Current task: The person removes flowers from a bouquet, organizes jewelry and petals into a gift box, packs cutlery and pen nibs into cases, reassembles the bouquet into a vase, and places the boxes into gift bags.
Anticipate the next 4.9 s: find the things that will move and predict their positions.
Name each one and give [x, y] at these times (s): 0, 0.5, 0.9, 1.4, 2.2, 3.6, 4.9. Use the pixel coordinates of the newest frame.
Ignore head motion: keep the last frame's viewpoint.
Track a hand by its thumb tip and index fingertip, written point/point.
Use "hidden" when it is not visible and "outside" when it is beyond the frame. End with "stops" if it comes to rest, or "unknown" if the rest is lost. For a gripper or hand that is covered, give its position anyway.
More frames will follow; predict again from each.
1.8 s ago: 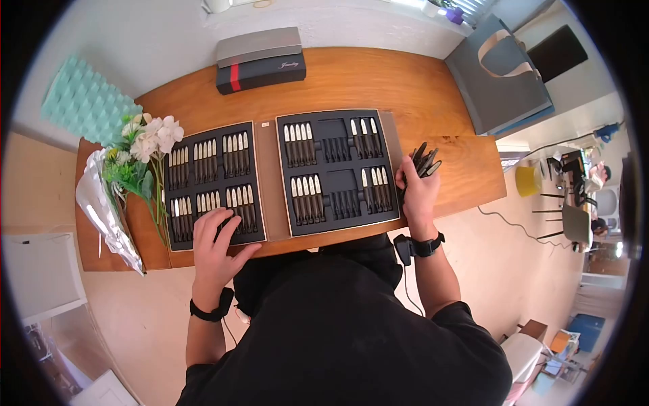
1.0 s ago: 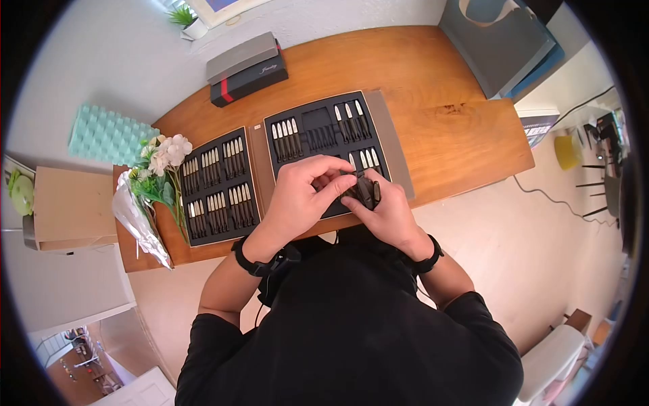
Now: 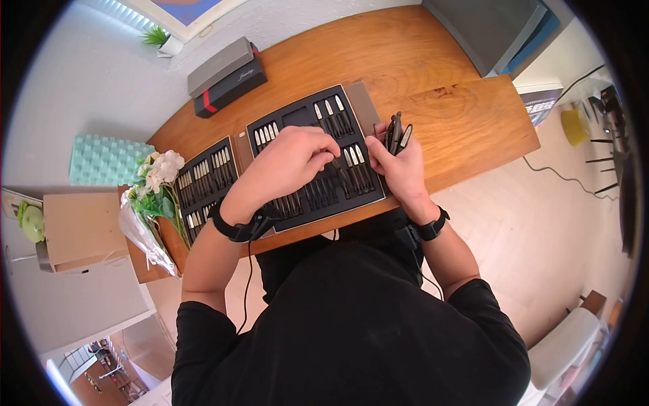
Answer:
black pen with white tip: [338, 171] [343, 176] [343, 178] [345, 182] hidden [341, 175] [341, 175]
left hand: [328, 155]/[335, 152] [345, 169]/[347, 159] [347, 171]/[339, 147] [345, 179]/[339, 156] [370, 136]/[370, 129] [319, 106]/[321, 104] [358, 116]/[358, 106]

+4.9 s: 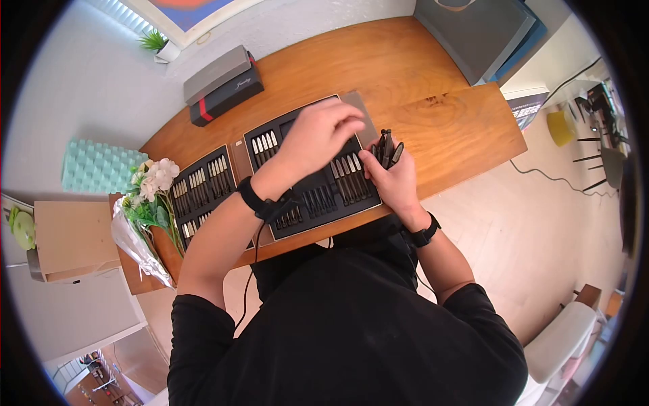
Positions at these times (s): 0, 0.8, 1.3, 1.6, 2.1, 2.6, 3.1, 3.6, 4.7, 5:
left hand: [357, 125]/[357, 115] [374, 143]/[376, 138] [327, 105]/[325, 103] [334, 118]/[331, 116] [334, 118]/[331, 112] [334, 128]/[326, 109] [337, 130]/[334, 111] [388, 150]/[396, 138] [299, 120]/[299, 119] [306, 129]/[301, 118]

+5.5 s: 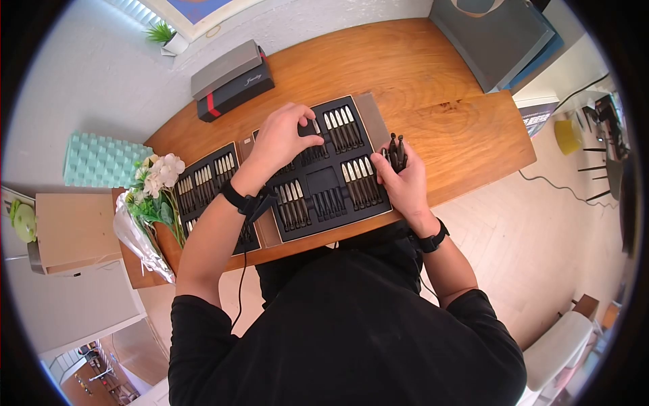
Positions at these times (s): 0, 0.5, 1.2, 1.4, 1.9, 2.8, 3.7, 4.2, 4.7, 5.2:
black pen with white tip: hidden hidden [365, 120] [322, 141] [319, 145] [314, 138] stops
black pen with white tip: hidden hidden hidden hidden hidden hidden hidden hidden [367, 130] [310, 137]
left hand: [319, 142]/[309, 120] [386, 145]/[392, 122] [336, 124]/[339, 118] [302, 142]/[308, 129] [314, 150]/[310, 140] [316, 141]/[304, 130] [316, 146]/[310, 125] [374, 148]/[376, 125] [347, 115]/[351, 115] [300, 151]/[294, 146]

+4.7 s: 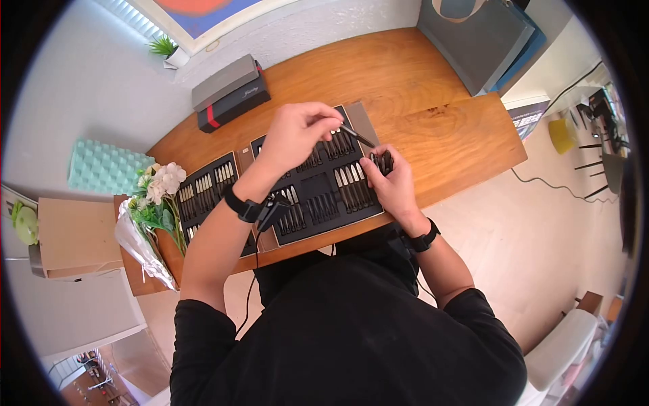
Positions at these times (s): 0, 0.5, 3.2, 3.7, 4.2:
black pen with white tip: [355, 135] [304, 145] stops
left hand: [336, 122]/[340, 122] [295, 158]/[289, 154] [299, 146]/[297, 135] [316, 145]/[315, 134] [369, 157]/[370, 150]

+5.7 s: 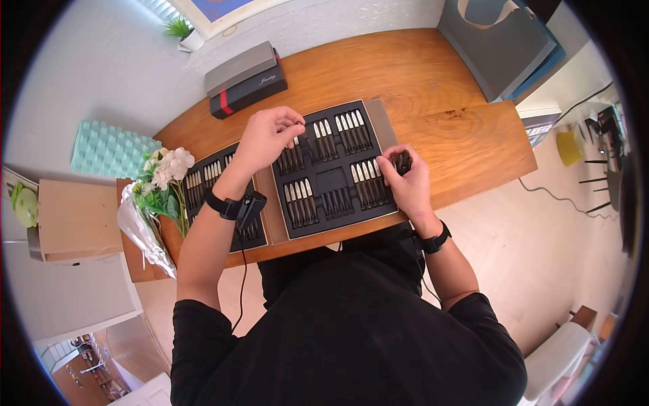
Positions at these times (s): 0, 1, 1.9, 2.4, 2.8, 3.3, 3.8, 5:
black pen with white tip: [298, 132] [314, 143] [315, 148] hidden hidden hidden hidden [314, 142]
left hand: [302, 128]/[302, 127] [312, 143]/[306, 127] [323, 145]/[322, 125] [327, 150]/[328, 130] [320, 147]/[325, 130] [325, 144]/[323, 129] [329, 141]/[322, 131] [404, 160]/[400, 150]

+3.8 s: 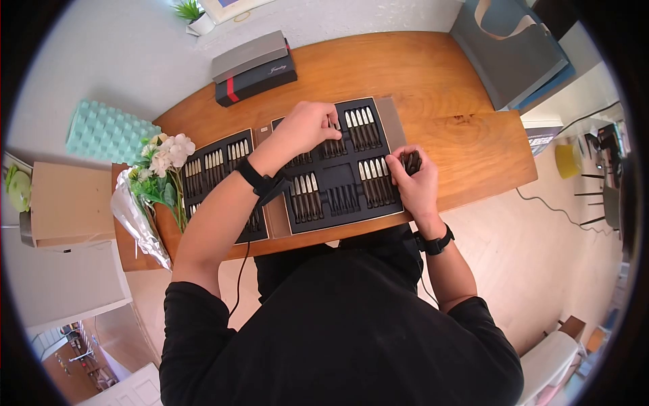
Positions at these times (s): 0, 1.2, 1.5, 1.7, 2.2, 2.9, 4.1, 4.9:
bundle of black pens: [411, 162] [412, 165] [409, 164] [408, 165] [409, 163] [409, 164] [433, 163] [353, 199]
black pen with white tip: hidden hidden [413, 149] [395, 124] [306, 136] [318, 137] stops
left hand: [338, 137]/[331, 125] [415, 161]/[411, 151] [412, 136]/[410, 136] [381, 111]/[382, 111] [294, 123]/[296, 122] [316, 131]/[314, 120] [326, 165]/[318, 146] [349, 236]/[349, 225]
right hand: [388, 155]/[392, 157] [392, 158]/[394, 150] [388, 159]/[392, 156] [387, 157]/[391, 158] [388, 156]/[391, 158] [388, 156]/[391, 157] [414, 148]/[414, 152] [356, 165]/[343, 178]

